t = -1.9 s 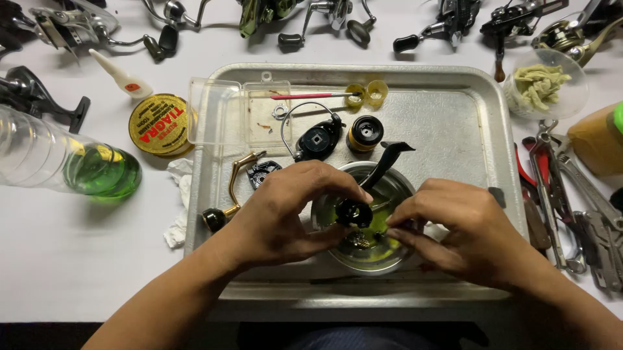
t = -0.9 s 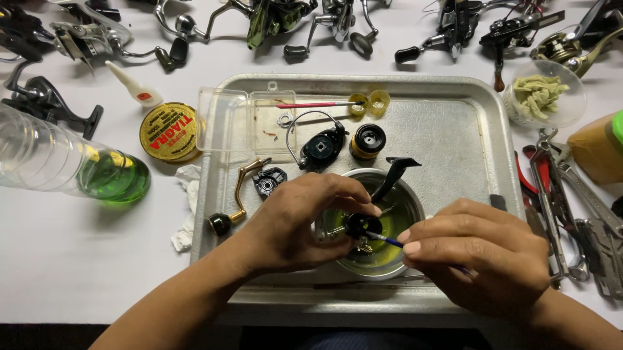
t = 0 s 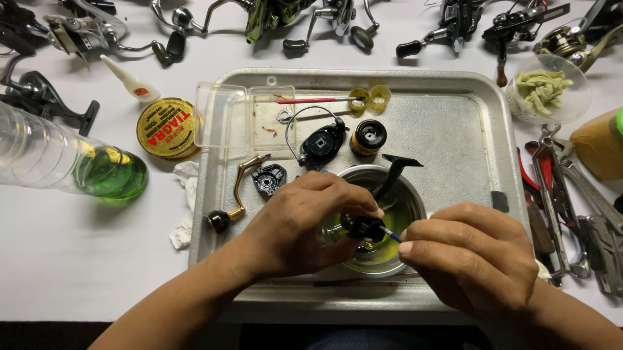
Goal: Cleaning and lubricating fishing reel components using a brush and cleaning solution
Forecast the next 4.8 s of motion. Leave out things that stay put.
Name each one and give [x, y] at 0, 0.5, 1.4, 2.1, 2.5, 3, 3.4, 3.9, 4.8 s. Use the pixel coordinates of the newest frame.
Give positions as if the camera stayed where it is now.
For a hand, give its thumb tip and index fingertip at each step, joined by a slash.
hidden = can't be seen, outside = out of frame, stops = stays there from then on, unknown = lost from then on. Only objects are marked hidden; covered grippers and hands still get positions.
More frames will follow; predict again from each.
black fishing reel body: [370, 221] [367, 223] [365, 223] [364, 222] [361, 208] [365, 212] [364, 215] [365, 217] [362, 206]
blue-handled small brush: [399, 240] [404, 241] [407, 233] [423, 228] [397, 225] [434, 221] [415, 230] [404, 233] [407, 225]
left hand: [363, 235]/[373, 211] [352, 228]/[372, 211] [348, 231]/[375, 206] [349, 229]/[374, 206] [354, 228]/[364, 197] [355, 233]/[364, 197] [357, 234]/[366, 200] [361, 239]/[368, 204] [357, 221]/[363, 197]
right hand: [412, 253]/[405, 243] [411, 249]/[414, 239] [415, 239]/[418, 232] [431, 229]/[434, 224] [404, 229]/[395, 221] [443, 223]/[453, 223] [429, 242]/[431, 237] [416, 247]/[413, 245] [409, 229]/[406, 222]

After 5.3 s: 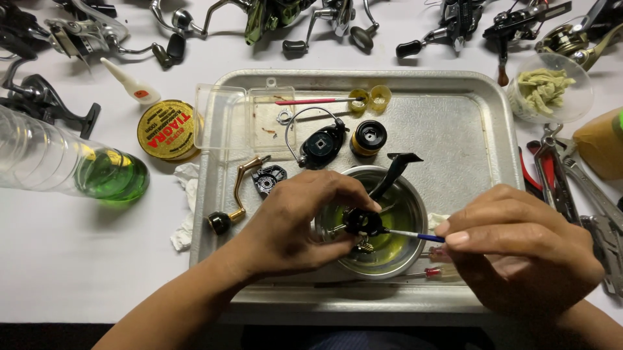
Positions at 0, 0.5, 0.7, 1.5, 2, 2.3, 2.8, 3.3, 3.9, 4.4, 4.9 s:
black fishing reel body: [367, 216] [364, 218] [365, 216] [367, 221] [366, 222] [364, 219] [364, 221] [368, 221] [366, 201] [364, 194] [369, 201]
blue-handled small brush: [431, 238] [410, 240] [404, 238] [400, 239] [423, 236] [398, 232] [410, 235] [405, 239] [445, 225] [399, 242] [414, 223]
left hand: [359, 234]/[370, 207] [358, 238]/[368, 208] [358, 236]/[366, 205] [363, 233]/[371, 213] [359, 224]/[374, 210] [362, 223]/[373, 205] [356, 224]/[373, 211] [363, 233]/[375, 213] [356, 226]/[362, 184] [348, 216]/[352, 175] [355, 223]/[363, 182]
right hand: [444, 244]/[454, 239] [425, 259]/[423, 252] [415, 255]/[409, 247] [415, 258]/[403, 247] [433, 240]/[435, 237] [403, 231]/[397, 227] [419, 245]/[421, 240] [416, 255]/[409, 247] [460, 228]/[461, 223] [416, 249]/[403, 244] [436, 239]/[435, 236]

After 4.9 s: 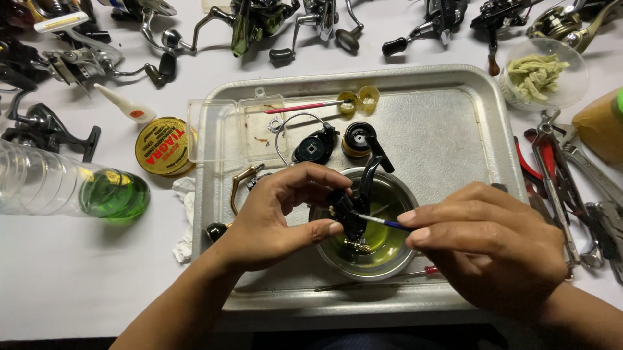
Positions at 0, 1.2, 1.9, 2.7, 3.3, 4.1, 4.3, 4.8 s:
blue-handled small brush: [395, 225] [389, 226] [384, 227] [409, 216] [401, 214] [380, 234] [384, 231] [394, 222]
left hand: [341, 227]/[348, 186] [343, 229]/[345, 193] [343, 228]/[347, 194] [338, 218]/[341, 185] [346, 232]/[348, 196] [348, 230]/[346, 195] [348, 232]/[346, 194] [346, 233]/[349, 198]
right hand: [418, 239]/[416, 237] [397, 230]/[394, 226] [389, 233]/[392, 233] [413, 222]/[423, 204] [406, 223]/[428, 216] [399, 247]/[394, 239] [407, 247]/[402, 239] [406, 222]/[411, 219]

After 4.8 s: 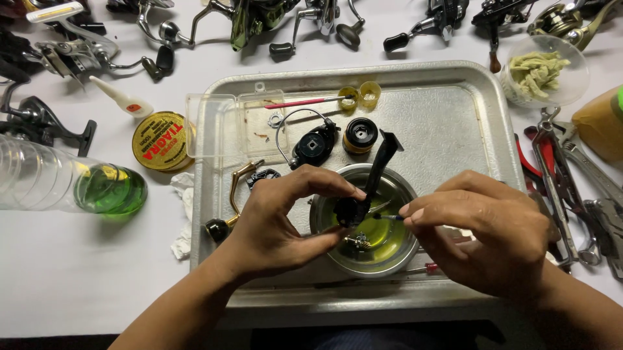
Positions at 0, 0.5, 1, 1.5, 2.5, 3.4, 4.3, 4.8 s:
blue-handled small brush: [398, 218] [407, 223] [405, 211] [401, 215] [388, 233] [404, 214] stops
left hand: [348, 229]/[353, 194] [351, 224]/[354, 189] [351, 228]/[343, 184] [355, 232]/[341, 185] [347, 220]/[334, 180] [350, 224]/[338, 188] [350, 230]/[337, 185] [350, 229]/[343, 186]
right hand: [410, 218]/[415, 215] [405, 228]/[412, 212] [421, 226]/[421, 218] [423, 233]/[420, 228] [390, 228]/[384, 227] [421, 227]/[422, 222] [412, 213]/[416, 215] [418, 221]/[429, 218]

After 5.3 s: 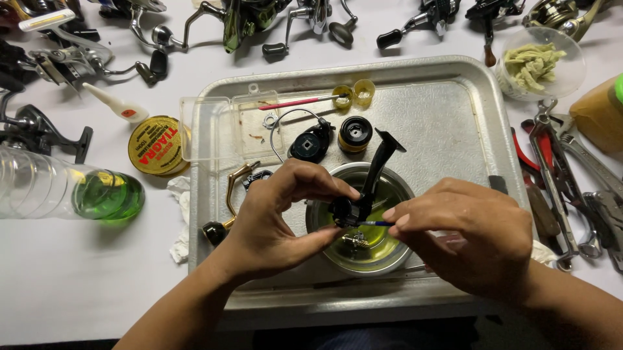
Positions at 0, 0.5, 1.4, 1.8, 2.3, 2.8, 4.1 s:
right hand: [392, 232]/[400, 227] [404, 235]/[405, 222] [397, 240]/[398, 232] [384, 227]/[384, 223] [404, 228]/[405, 222] [384, 218]/[382, 212] [407, 247]/[402, 234]

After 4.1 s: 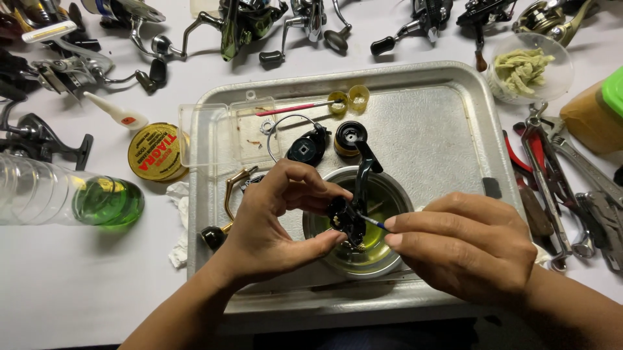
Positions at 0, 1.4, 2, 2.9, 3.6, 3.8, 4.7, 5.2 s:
black fishing reel body: [351, 211] [348, 212] [342, 207] [350, 210] [354, 212] [390, 190] [409, 192] [377, 200]
blue-handled small brush: [385, 227] [383, 226] [386, 226] [388, 216] [417, 219] [428, 220] [442, 225] [447, 216]
left hand: [346, 238]/[322, 191] [345, 239]/[323, 195] [338, 232]/[321, 193] [341, 234]/[319, 189] [346, 227]/[339, 211] [369, 243]/[371, 229] [387, 246]/[390, 234] [360, 229]/[332, 176]
right hand: [399, 247]/[394, 235] [402, 245]/[396, 233] [387, 221]/[380, 213] [393, 220]/[397, 217] [428, 219]/[432, 216] [435, 230]/[434, 221] [455, 244]/[439, 236] [464, 233]/[458, 224]

